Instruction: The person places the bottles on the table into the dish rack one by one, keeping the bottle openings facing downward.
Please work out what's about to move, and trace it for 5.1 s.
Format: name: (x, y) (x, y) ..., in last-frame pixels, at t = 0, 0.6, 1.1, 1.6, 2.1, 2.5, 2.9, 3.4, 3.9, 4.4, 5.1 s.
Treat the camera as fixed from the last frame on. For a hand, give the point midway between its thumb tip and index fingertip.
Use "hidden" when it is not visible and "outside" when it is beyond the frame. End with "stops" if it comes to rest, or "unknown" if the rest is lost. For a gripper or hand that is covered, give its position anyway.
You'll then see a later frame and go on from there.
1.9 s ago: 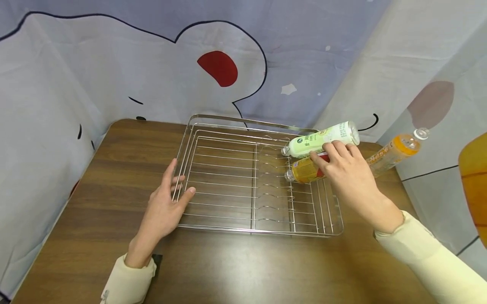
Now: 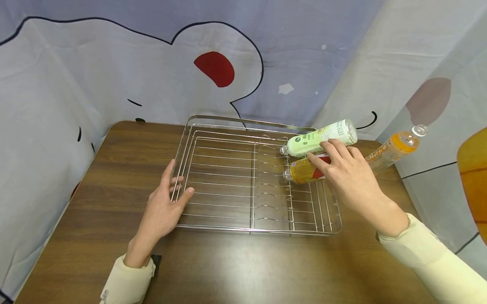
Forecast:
right hand: (317, 165) (317, 165) (317, 165) (326, 159) (386, 150) (400, 157) (404, 159) (404, 157) (397, 156) (390, 155) (379, 155)

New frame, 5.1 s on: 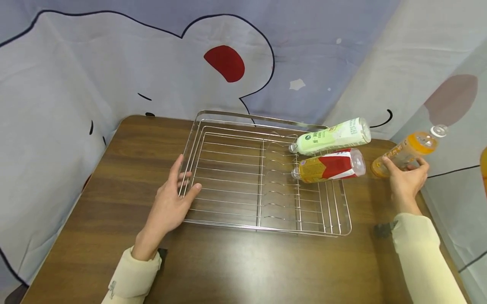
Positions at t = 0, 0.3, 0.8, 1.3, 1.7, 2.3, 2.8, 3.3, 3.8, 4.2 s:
clear plastic bottle with orange label: (405, 153) (405, 152) (406, 152) (407, 154) (410, 158) (417, 170) (422, 174) (425, 182) (426, 185) (421, 183)
right hand: (394, 156) (390, 155) (390, 156) (390, 157) (392, 161) (395, 173) (395, 178) (392, 186) (393, 191) (393, 193)

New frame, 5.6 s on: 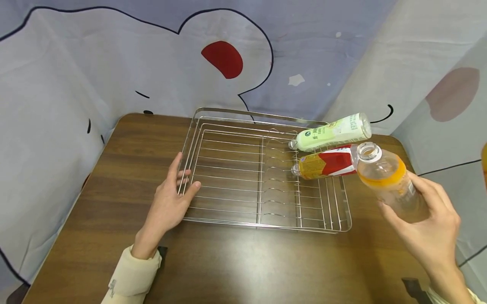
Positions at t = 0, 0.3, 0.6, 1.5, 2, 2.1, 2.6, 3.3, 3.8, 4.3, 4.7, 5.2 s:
clear plastic bottle with orange label: (390, 183) (387, 182) (383, 182) (365, 183) (360, 188) (358, 189) (353, 193) (348, 194) (344, 195) (340, 196) (338, 197) (336, 196)
right hand: (389, 188) (390, 187) (391, 186) (379, 185) (374, 188) (373, 188) (370, 189) (364, 188) (359, 189) (355, 188) (354, 190) (348, 192)

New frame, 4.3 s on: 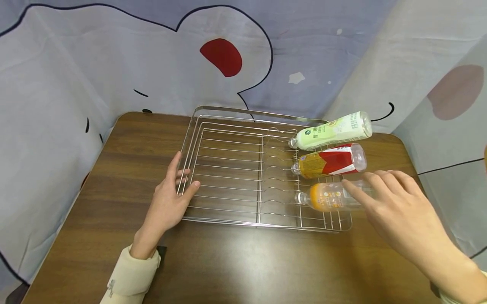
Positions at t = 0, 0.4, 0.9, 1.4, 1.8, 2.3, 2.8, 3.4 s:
right hand: (356, 188) (354, 189) (348, 192) (345, 192) (343, 191) (340, 189) (340, 192) (349, 187)

